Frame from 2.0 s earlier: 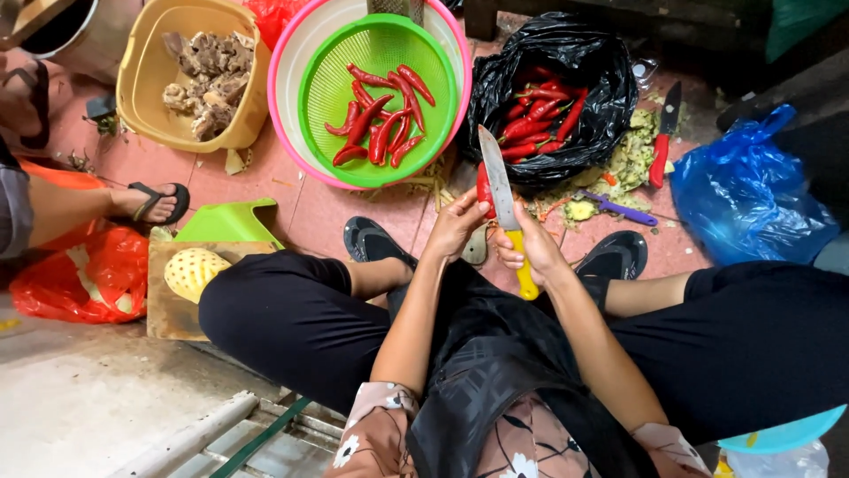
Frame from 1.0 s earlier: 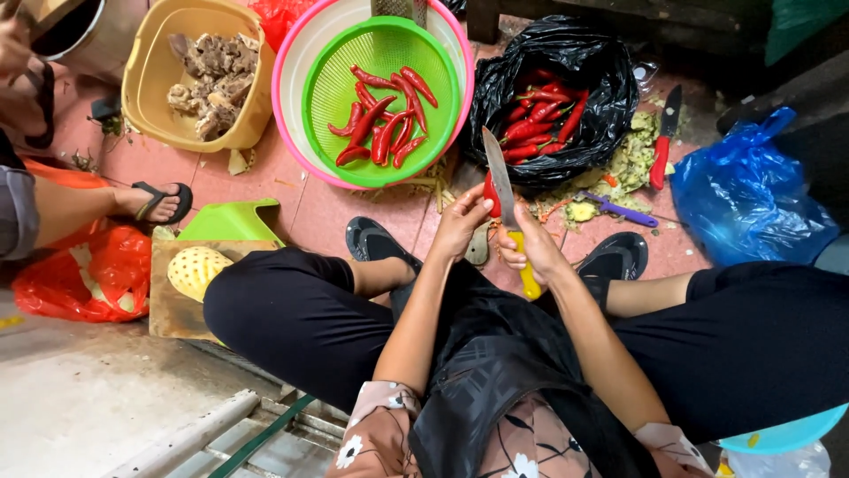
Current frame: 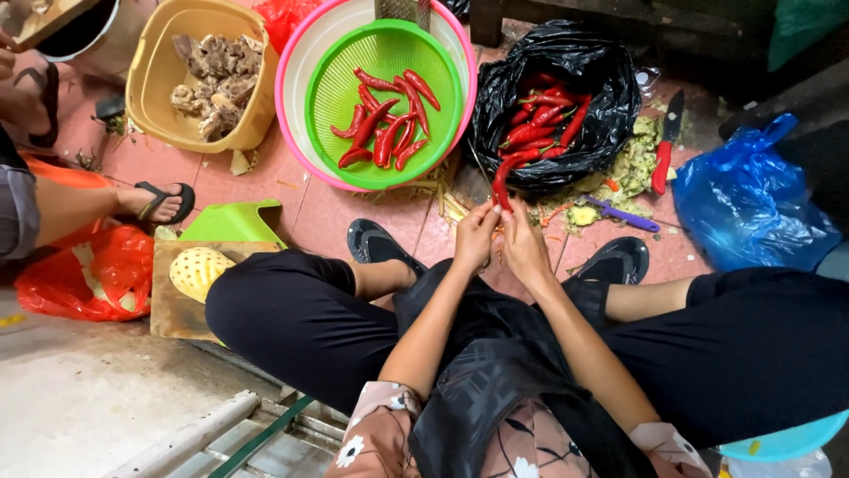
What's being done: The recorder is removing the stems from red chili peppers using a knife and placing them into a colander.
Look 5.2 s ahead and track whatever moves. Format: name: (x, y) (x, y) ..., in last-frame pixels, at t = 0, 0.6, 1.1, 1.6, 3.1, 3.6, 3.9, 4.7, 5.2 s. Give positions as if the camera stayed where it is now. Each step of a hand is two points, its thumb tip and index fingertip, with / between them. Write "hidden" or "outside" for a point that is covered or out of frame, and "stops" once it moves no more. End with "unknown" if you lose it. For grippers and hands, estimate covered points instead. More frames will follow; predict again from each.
yellow-handled knife: (499, 203) (517, 225) (505, 222) (487, 214) (494, 200) (500, 202) (506, 214) (568, 192) (604, 189)
red chili pepper: (501, 190) (499, 208) (491, 217) (482, 208) (480, 203) (484, 201) (483, 202) (398, 130) (359, 122)
left hand: (502, 209)/(500, 199) (487, 219)/(491, 212) (484, 205)/(482, 208) (472, 196)/(472, 199) (474, 202)/(477, 196) (476, 203)/(480, 198) (473, 204)/(477, 198) (397, 137)/(394, 119) (516, 137)/(517, 123)
right hand: (506, 211)/(504, 199) (530, 206)/(508, 224) (512, 211)/(505, 230) (500, 225)/(492, 203) (498, 210)/(495, 193) (506, 204)/(498, 198) (514, 201)/(497, 222) (560, 192)/(548, 202) (570, 195)/(578, 189)

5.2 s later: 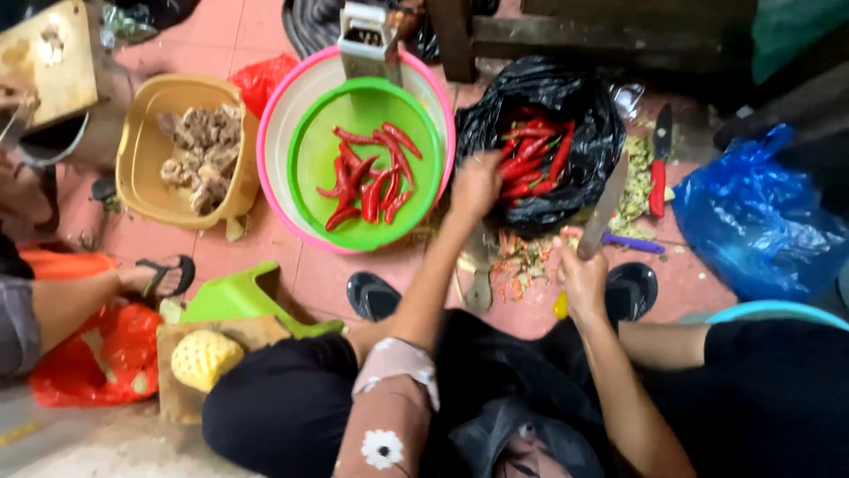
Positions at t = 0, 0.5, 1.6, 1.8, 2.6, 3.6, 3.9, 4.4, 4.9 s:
yellow-handled knife: (593, 234) (571, 218) (579, 235) (581, 232) (575, 233) (583, 236) (562, 227) (514, 236) (507, 246)
red chili pepper: hidden hidden hidden hidden hidden (506, 179) (510, 255) (499, 287) (492, 281)
black plastic bag of chilies: (539, 146) (546, 141) (559, 141) (547, 141) (541, 159) (521, 158) stops
left hand: (500, 173)/(498, 159) (486, 173)/(487, 165) (485, 143)/(486, 145) (482, 153)/(481, 160) (496, 171)/(498, 165) (503, 195)/(491, 190) (502, 260)/(507, 245) (514, 294)/(506, 264) (500, 291)/(493, 269)
right hand: (558, 243)/(566, 234) (548, 222)/(544, 226) (557, 235)/(555, 245) (558, 238)/(559, 250) (552, 235)/(555, 258) (562, 242)/(563, 235) (534, 233)/(538, 222) (501, 266)/(504, 257) (503, 271)/(505, 267)

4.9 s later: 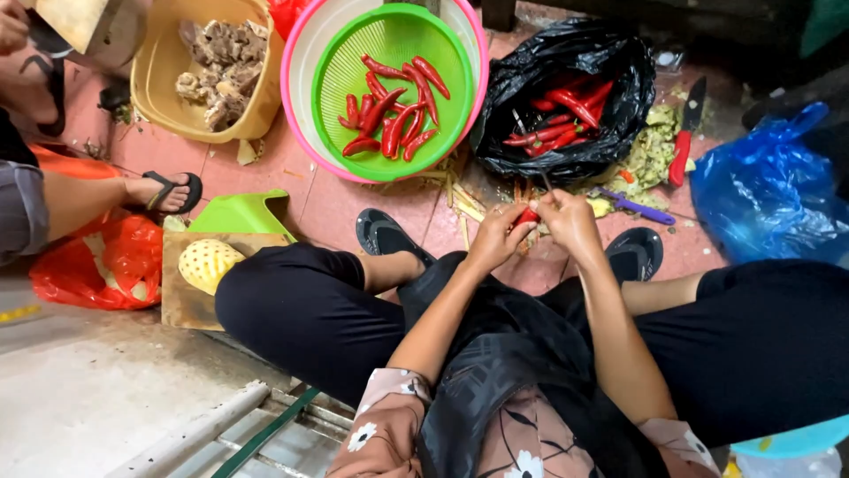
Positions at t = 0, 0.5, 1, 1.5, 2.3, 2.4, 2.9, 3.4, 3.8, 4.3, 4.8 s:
yellow-handled knife: (547, 186) (582, 189) (514, 209) (513, 221) (507, 234) (509, 230) (518, 227) (525, 227) (533, 203) (519, 222) (519, 221)
red chili pepper: (527, 219) (523, 210) (473, 191) (419, 161) (422, 164) (428, 165) (455, 184) (465, 194) (479, 186) (496, 194) (501, 198)
left hand: (534, 228)/(530, 206) (521, 215)/(523, 199) (468, 189)/(467, 184) (417, 169)/(426, 178) (431, 167)/(429, 178) (439, 171)/(436, 180) (463, 204)/(458, 192) (472, 199)/(465, 190) (479, 192)/(480, 184) (498, 201)/(499, 190) (500, 204)/(494, 201)
right hand: (539, 210)/(540, 208) (555, 201)/(555, 204) (514, 215)/(535, 198) (506, 230)/(523, 194) (495, 240)/(513, 208) (497, 236)/(515, 204) (509, 231)/(529, 201) (516, 228)/(532, 205) (543, 194)/(530, 192) (532, 202)/(526, 249) (526, 208)/(516, 210)

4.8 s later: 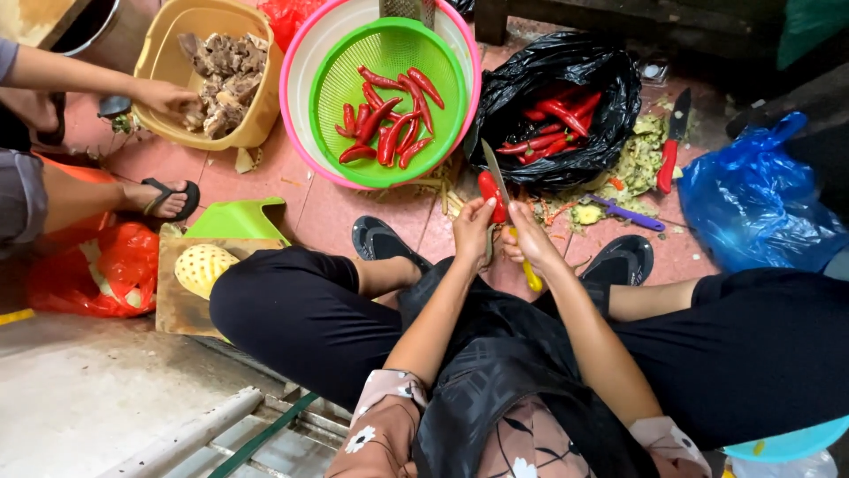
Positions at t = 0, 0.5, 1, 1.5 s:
red chili pepper: (492, 195) (506, 191) (512, 193) (501, 199)
left hand: (491, 201)/(485, 199) (513, 215)/(505, 203) (506, 213)/(511, 211) (506, 217)/(509, 214)
right hand: (516, 203)/(507, 206) (517, 201)/(513, 206) (518, 204)/(515, 212) (519, 209)/(507, 225)

